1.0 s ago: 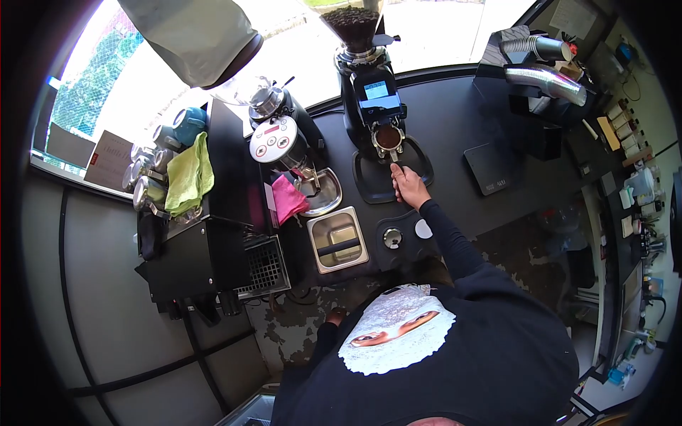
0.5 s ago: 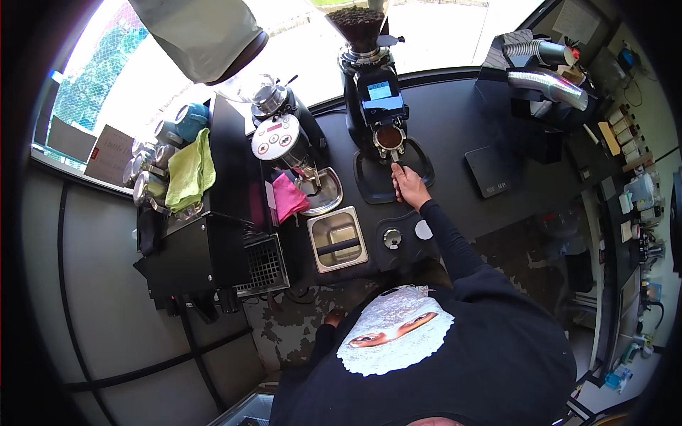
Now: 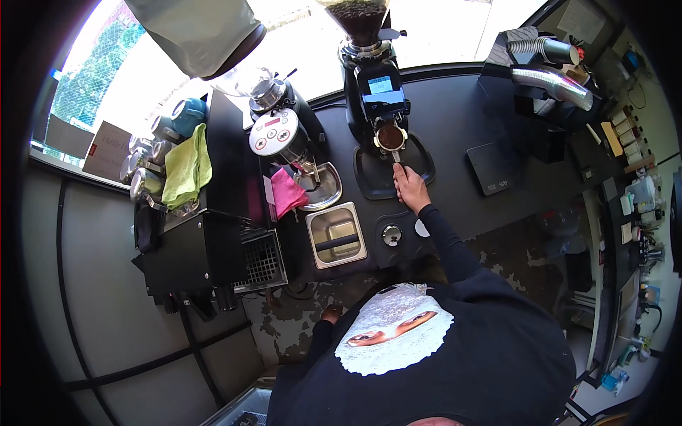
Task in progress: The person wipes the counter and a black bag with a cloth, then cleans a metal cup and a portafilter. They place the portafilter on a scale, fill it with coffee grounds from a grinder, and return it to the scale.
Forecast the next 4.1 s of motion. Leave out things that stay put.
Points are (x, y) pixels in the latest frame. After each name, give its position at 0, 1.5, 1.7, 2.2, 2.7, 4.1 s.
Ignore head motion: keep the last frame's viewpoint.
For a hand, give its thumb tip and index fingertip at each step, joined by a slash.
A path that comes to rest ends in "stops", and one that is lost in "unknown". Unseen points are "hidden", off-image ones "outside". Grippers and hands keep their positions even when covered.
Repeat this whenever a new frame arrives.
metal portafilter with black handle: (392, 144) (394, 149) (399, 157) (375, 180) (340, 216) (479, 169)
left hand: (343, 311)/(342, 307) (374, 175)/(368, 164) (390, 172)/(367, 145) (386, 191)/(355, 155) (350, 242)/(327, 196) (433, 250)/(439, 250)
right hand: (396, 163)/(397, 181) (401, 171)/(405, 187) (412, 176)/(418, 191) (394, 194)/(406, 201) (360, 225)/(376, 227) (490, 189)/(490, 193)

